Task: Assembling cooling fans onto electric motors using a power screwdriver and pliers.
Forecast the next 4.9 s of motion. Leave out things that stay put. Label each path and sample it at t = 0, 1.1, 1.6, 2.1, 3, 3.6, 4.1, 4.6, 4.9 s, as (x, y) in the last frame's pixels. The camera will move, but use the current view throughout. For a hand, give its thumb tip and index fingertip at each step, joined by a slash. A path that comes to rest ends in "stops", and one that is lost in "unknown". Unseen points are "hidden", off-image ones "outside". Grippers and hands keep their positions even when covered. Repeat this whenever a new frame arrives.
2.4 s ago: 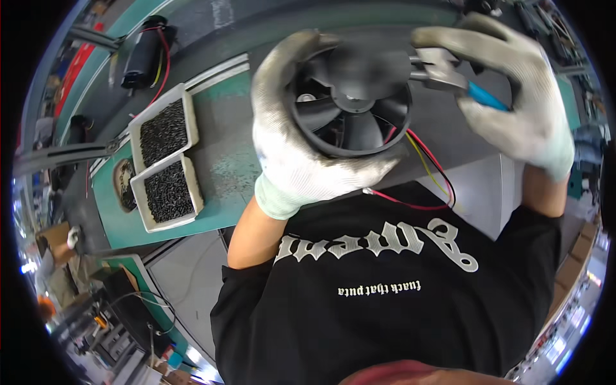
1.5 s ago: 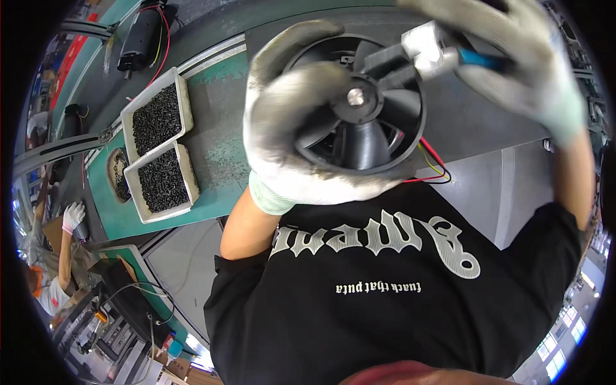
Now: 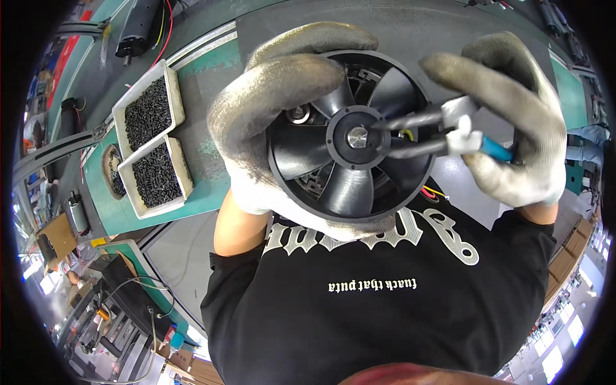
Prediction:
grey electric motor with black fan: (352, 137) (306, 117) (361, 158) (471, 70) (507, 57) (552, 44) (552, 44) (552, 44) hidden
grey electric motor with black fan: (140, 25) (140, 25) (140, 25) (140, 25) (431, 47) (467, 83) (300, 88) stops
blue-handled pliers: (467, 133) (514, 119) (476, 45) stops
black power screwdriver: (486, 10) (486, 10) (486, 10) (486, 10) (486, 10) (486, 10) (464, 18) (536, 88) (534, 87)
left hand: (364, 133)/(340, 56) (280, 133)/(250, 61) (387, 173)/(377, 76) (380, 242)/(388, 226) (325, 234)/(328, 221) (259, 44)/(251, 30) (139, 159)/(133, 157) (308, 109)/(329, 87) (344, 77)/(378, 78)

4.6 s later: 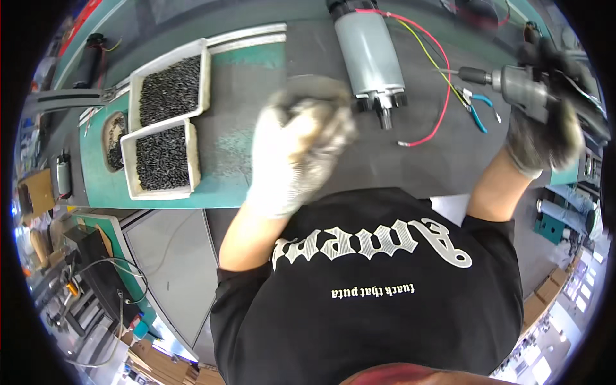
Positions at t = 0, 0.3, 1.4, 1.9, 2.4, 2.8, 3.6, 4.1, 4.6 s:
grey electric motor with black fan: (369, 53) (369, 53) (340, 22) (347, 23) outside outside stops
black power screwdriver: (534, 89) (532, 88) (492, 51) (465, 50) (506, 55) (506, 64) (509, 66) (547, 102) (545, 105)
left hand: (308, 110)/(329, 87) (344, 78)/(378, 78) (335, 59)/(352, 59) (345, 55)/(352, 63) (377, 74)/(361, 69) (98, 136)/(89, 137) (92, 143)/(83, 141) (312, 39)/(331, 18) (351, 68)/(380, 74)
right hand: (556, 103)/(559, 55) (553, 99)/(551, 40) unknown

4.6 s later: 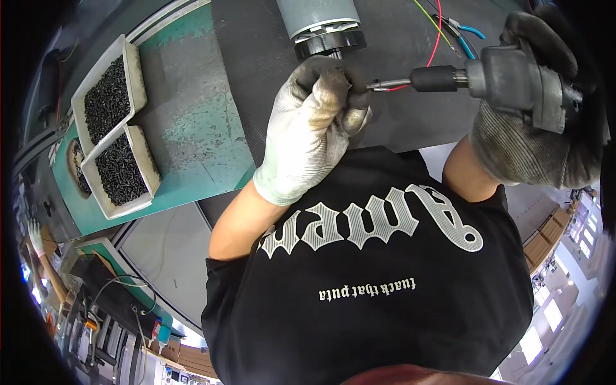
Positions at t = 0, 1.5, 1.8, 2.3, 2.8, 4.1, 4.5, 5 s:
grey electric motor with black fan: (321, 21) (321, 21) (321, 21) (321, 21) (332, 30) (327, 6) outside (316, 2)
black power screwdriver: (525, 85) (484, 96) (496, 88) (470, 71) (429, 35) (563, 49) (566, 79) (522, 2)
left hand: (324, 79)/(356, 79) (357, 86)/(369, 92) (347, 83)/(365, 90) (335, 80)/(356, 109) (363, 68)/(358, 75) (389, 98)/(385, 76) (376, 99)/(367, 87) (354, 108)/(361, 83)
right hand: (533, 79)/(530, 46) (521, 71)/outside (544, 70)/outside (550, 68)/outside unknown

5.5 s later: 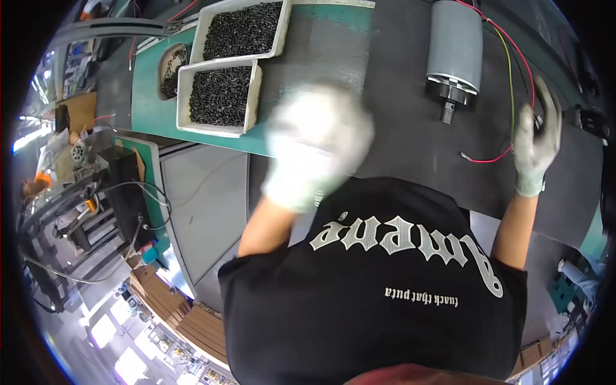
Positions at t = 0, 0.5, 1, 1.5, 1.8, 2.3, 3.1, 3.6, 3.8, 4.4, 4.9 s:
grey electric motor with black fan: (454, 50) (401, 80) (396, 86) (451, 51) (451, 51) (451, 51) (451, 51) (451, 51) (451, 51) (451, 51) (435, 57)
blue-handled pliers: (538, 123) (538, 123) (538, 123) (538, 123) (538, 126) (546, 131) (565, 161) (555, 155) (524, 122) (547, 107) (501, 57)
left hand: (347, 122)/(343, 114) (189, 109)/(181, 105) (212, 47)/(204, 41) (215, 31)/(207, 19) (224, 28)/(217, 14) (219, 33)/(212, 18) (174, 69)/(170, 68) (250, 43)/(264, 33) (450, 65)/(457, 74) (448, 69)/(449, 73) (423, 100)/(442, 114)
right hand: (530, 92)/(536, 71) (361, 30)/(371, 26) (366, 14)/(349, 26) (440, 114)/(429, 83) (536, 131)/(545, 112) (541, 140)/(550, 132) (569, 166)/(569, 159) (542, 150)/(560, 123) (537, 138)/(540, 82) (546, 112)/(561, 75) (504, 28)/(493, 23)

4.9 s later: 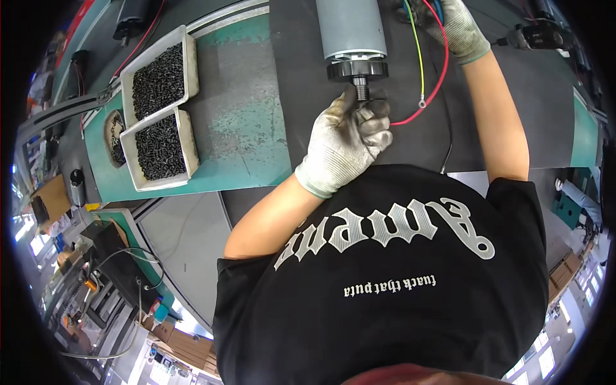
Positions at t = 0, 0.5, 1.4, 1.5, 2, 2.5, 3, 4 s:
grey electric motor with black fan: (352, 34) (332, 22) (386, 104) (401, 105) (406, 109) (412, 72) outside hidden
grey electric motor with black fan: (133, 15) (133, 15) (133, 15) (133, 15) (133, 15) (133, 15) (133, 15) outside
blue-handled pliers: (424, 10) (388, 2) (514, 111) (531, 128) (458, 14) (455, 31) stops
left hand: (348, 83)/(372, 90) outside (418, 158)/(396, 32) (424, 154)/(409, 40) (407, 192)/(376, 105) (432, 138)/(416, 61) (278, 163)/(262, 145) (271, 149)/(259, 140)
right hand: outside outside (441, 160)/(405, 42) (362, 161)/(294, 31) (449, 25)/(465, 4) (421, 120)/(447, 47) outside (137, 8)/(148, 7)

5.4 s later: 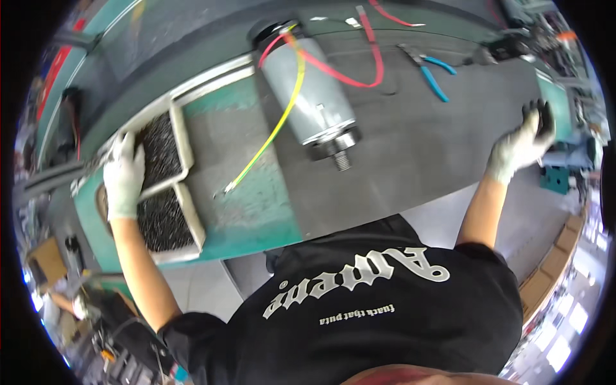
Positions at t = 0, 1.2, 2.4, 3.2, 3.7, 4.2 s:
grey electric motor with black fan: (306, 91) (306, 91) (333, 120) (310, 133) (305, 119) (318, 105)
black power screwdriver: (502, 49) (509, 151) (467, 129) (413, 125) (418, 95) (481, 105)
left hand: (137, 146)/(130, 130) (316, 194)/(344, 180) (347, 154)/(357, 158) (317, 164)/(338, 161) (320, 160)/(342, 166) (300, 177)/(291, 176)
right hand: (531, 107)/(536, 101) (492, 128)/(489, 80) (469, 103)/(482, 55) (450, 110)/(445, 59) (478, 87)/(454, 58) (510, 95)/(494, 77)

